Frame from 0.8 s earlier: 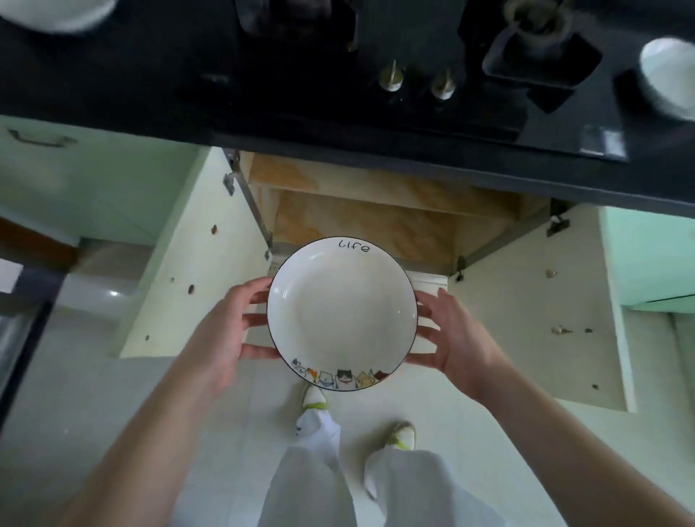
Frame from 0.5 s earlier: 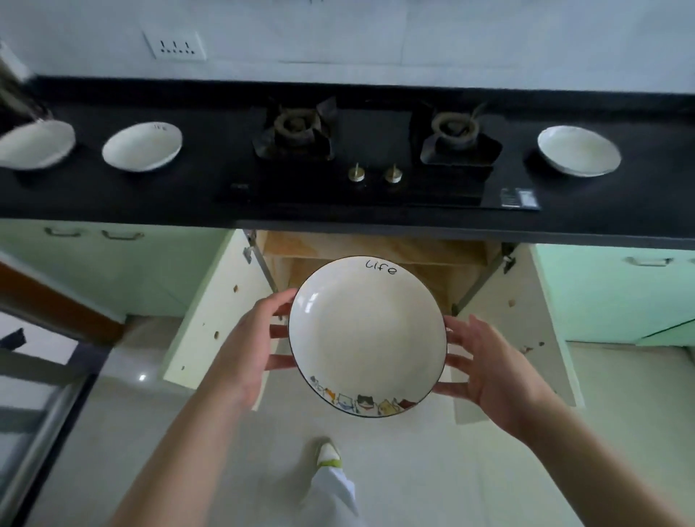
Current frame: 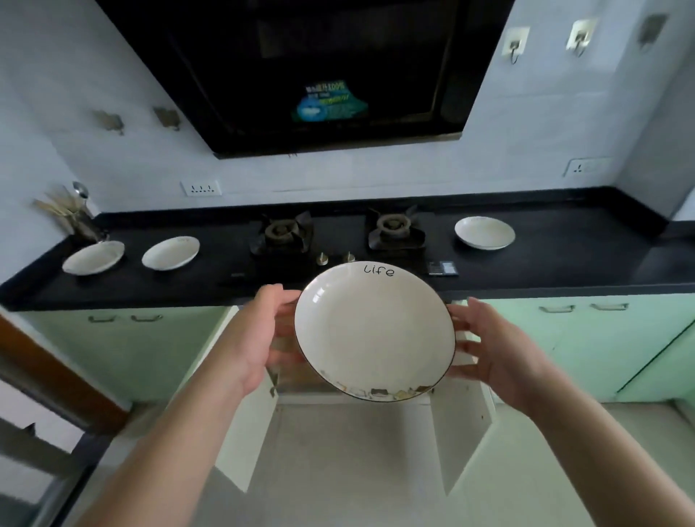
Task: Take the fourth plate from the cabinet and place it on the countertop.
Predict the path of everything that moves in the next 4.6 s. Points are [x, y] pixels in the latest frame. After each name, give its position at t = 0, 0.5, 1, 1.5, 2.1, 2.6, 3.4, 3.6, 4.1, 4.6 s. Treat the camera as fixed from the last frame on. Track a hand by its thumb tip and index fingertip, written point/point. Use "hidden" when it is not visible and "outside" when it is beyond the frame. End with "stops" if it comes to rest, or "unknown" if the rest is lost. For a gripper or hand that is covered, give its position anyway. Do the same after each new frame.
white plate with cartoon cats and 'Life' lettering: [375, 331] [376, 278] [486, 293] outside outside outside outside [648, 211] [585, 211] [588, 220]
left hand: [279, 287]/[318, 300] [272, 227]/[306, 235] [394, 230]/[427, 246] outside outside outside [631, 183]/[643, 197] [585, 187]/[599, 196] [547, 190]/[556, 198] [549, 208]/[559, 212]
right hand: [467, 301]/[433, 316] [474, 261]/[443, 266] [620, 296]/[573, 292] outside outside outside outside outside/[679, 201] [630, 195]/[607, 211] [625, 210]/[607, 218]

